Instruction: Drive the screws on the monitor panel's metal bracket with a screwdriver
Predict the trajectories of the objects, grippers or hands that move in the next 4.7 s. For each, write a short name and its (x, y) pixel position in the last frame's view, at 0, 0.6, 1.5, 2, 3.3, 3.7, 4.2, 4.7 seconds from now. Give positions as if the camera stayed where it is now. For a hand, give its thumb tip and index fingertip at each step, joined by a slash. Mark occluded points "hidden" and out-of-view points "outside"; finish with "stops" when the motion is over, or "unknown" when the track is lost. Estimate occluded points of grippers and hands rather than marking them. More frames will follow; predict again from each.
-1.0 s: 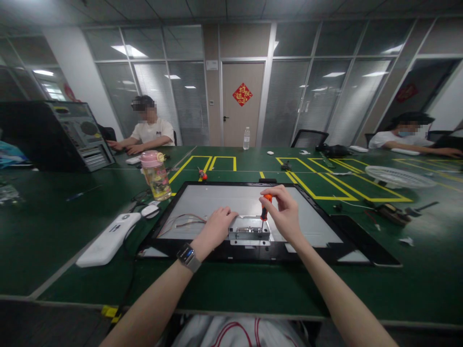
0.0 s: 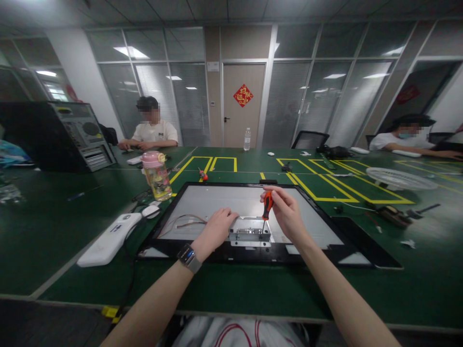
right hand: (271, 192)/(264, 191) (271, 192)/(262, 191) (268, 193)/(264, 194) (273, 190)/(265, 190) (266, 195)/(264, 194) (270, 192)/(266, 194) (270, 192)/(264, 191) (259, 203)/(254, 188)

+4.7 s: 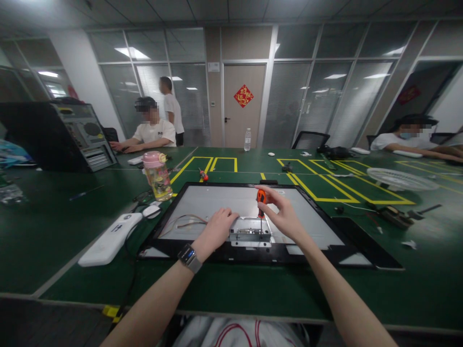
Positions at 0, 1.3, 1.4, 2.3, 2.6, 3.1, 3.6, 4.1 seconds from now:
orange and black screwdriver: (261, 207) (251, 212) (251, 212) (251, 214) (250, 215) (249, 216) (250, 214) (247, 212)
right hand: (259, 203)/(255, 188) (253, 206)/(255, 193) (252, 207)/(254, 193) (248, 214)/(250, 202) (247, 215)/(249, 203) (246, 214)/(248, 203) (247, 214)/(249, 201) (250, 210)/(246, 195)

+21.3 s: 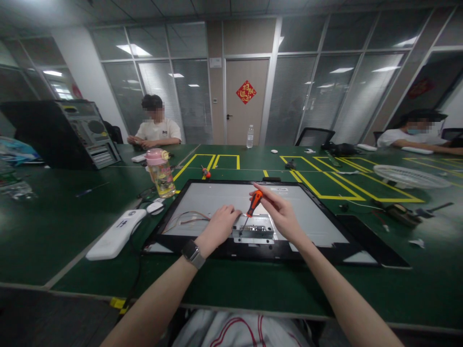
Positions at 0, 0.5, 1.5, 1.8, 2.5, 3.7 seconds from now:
right hand: (260, 199)/(253, 186) (265, 196)/(256, 194) (261, 199)/(257, 192) (261, 198)/(259, 194) (265, 194)/(257, 191) (265, 194)/(257, 189)

